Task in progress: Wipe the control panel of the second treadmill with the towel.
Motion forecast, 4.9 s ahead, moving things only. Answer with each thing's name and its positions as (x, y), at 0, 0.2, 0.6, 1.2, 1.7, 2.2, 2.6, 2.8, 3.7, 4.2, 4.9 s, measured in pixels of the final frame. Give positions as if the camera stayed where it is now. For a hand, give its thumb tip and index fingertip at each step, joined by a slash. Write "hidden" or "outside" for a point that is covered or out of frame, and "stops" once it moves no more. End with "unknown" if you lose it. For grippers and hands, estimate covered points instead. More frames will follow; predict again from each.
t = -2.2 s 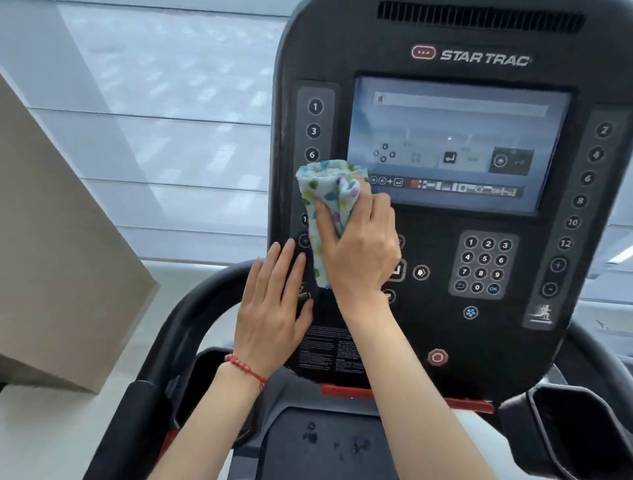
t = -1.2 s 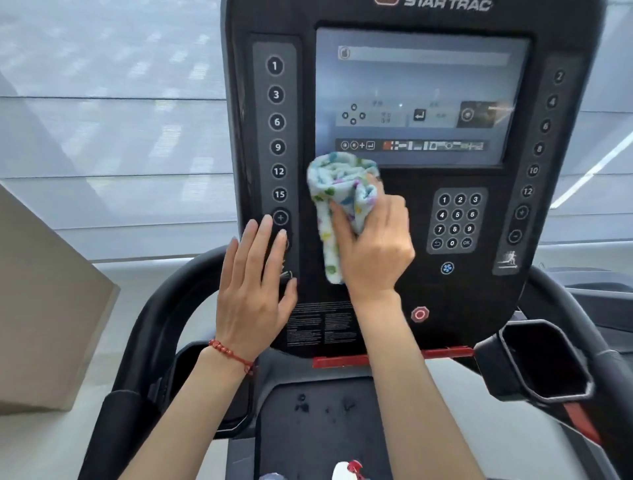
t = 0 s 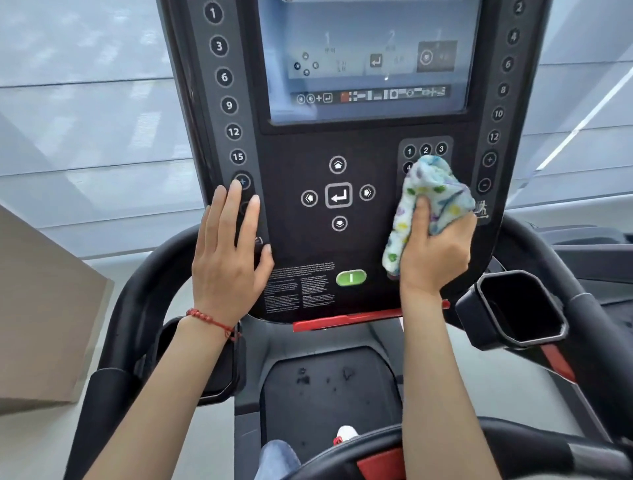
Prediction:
light blue polka-dot towel: (425, 206) (424, 207) (314, 232) (452, 226) (476, 222) (518, 24) (515, 36) (490, 153) (338, 216) (390, 278) (587, 445)
left hand: (259, 233)/(250, 196) (258, 234)/(249, 197) (261, 234)/(250, 198) (266, 236)/(255, 197) (366, 216)/(363, 174) (391, 193)/(384, 152) (391, 193)/(384, 153) (388, 195)/(383, 153) (308, 237)/(295, 202) (311, 269)/(301, 229) (452, 387)/(441, 329)
right hand: (422, 192)/(443, 212) (426, 195)/(447, 207) (304, 223)/(333, 236) (450, 213)/(471, 227) (479, 205)/(495, 218) outside (513, 26)/(535, 34) (485, 144)/(511, 156) (336, 211)/(359, 190) (381, 258)/(400, 260) (589, 411)/(606, 410)

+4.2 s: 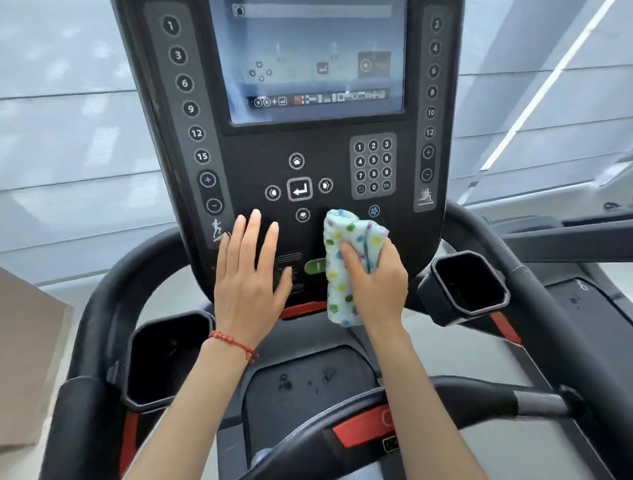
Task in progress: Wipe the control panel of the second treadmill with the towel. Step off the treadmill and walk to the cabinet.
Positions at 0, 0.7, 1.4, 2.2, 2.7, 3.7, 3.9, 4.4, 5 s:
light blue polka-dot towel: (352, 261) (517, 379) outside outside hidden hidden hidden hidden hidden
left hand: (280, 259)/(268, 223) (409, 348)/(397, 299) outside outside unknown
right hand: (342, 243)/(360, 246) (515, 349)/(530, 349) outside unknown

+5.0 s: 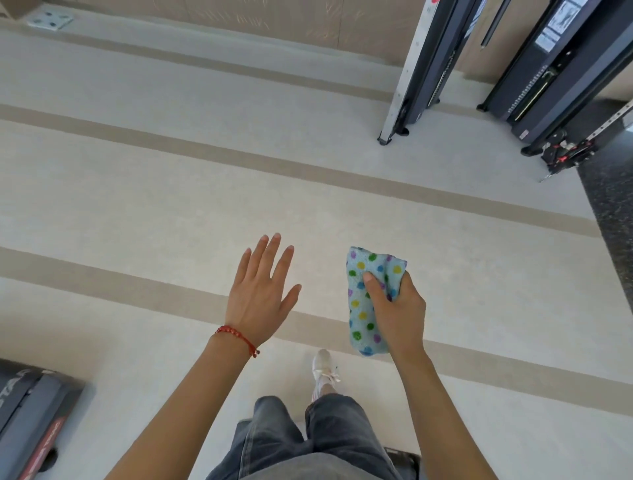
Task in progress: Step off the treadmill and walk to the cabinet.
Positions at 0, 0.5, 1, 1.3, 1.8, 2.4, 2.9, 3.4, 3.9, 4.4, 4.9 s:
light blue polka-dot towel: (372, 297) (337, 209) (260, 145) (205, 123) (114, 98) (5, 76) outside outside outside outside outside
left hand: (297, 279)/(285, 249) (290, 210)/(278, 196) (224, 155)/(213, 148) (166, 129)/(154, 132) (87, 120)/(69, 126) outside outside outside outside outside outside
right hand: (367, 272)/(379, 276) (332, 193)/(339, 198) (252, 132)/(260, 136) (195, 111)/(202, 113) (97, 90)/(105, 92) outside outside outside outside outside outside

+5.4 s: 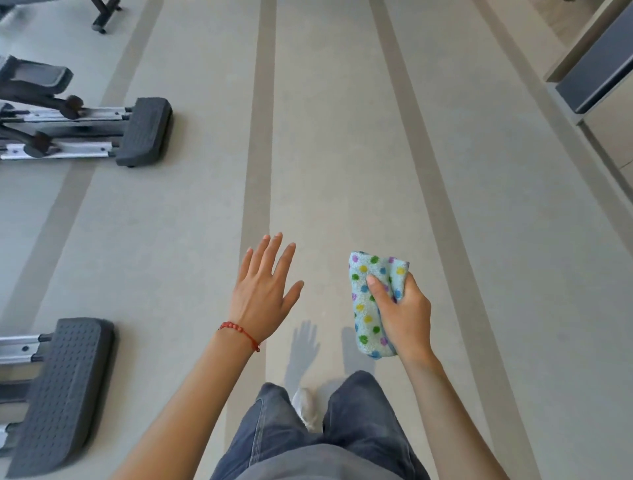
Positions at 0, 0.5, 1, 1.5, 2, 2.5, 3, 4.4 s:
light blue polka-dot towel: (376, 300) (396, 148) (404, 82) (426, 41) (499, 37) (559, 28) outside outside
left hand: (299, 280)/(285, 252) (338, 137)/(326, 127) (357, 73)/(352, 58) (400, 19)/(395, 23) (477, 16)/(476, 17) (539, 7)/(538, 8) outside outside
right hand: (370, 275)/(379, 275) (393, 129)/(398, 135) (403, 65)/(408, 74) (431, 26)/(436, 36) (507, 22)/(510, 36) (569, 16)/(570, 27) outside outside

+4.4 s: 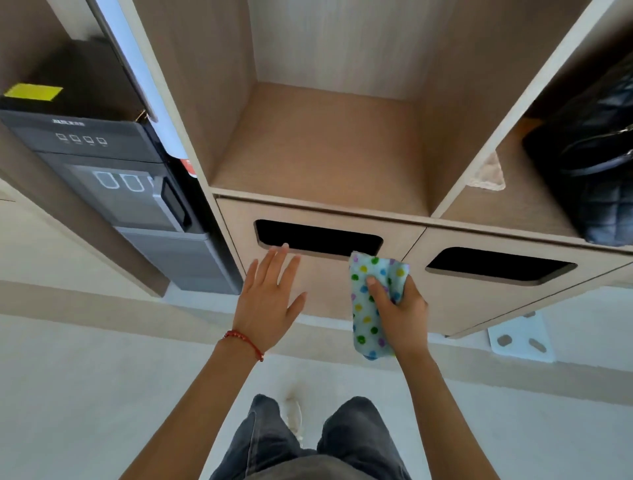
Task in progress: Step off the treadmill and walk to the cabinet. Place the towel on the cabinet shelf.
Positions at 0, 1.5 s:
light blue polka-dot towel: (376, 301) (372, 177)
left hand: (305, 287)/(292, 262) (319, 181)/(310, 175)
right hand: (371, 279)/(380, 282) (384, 151)/(392, 161)

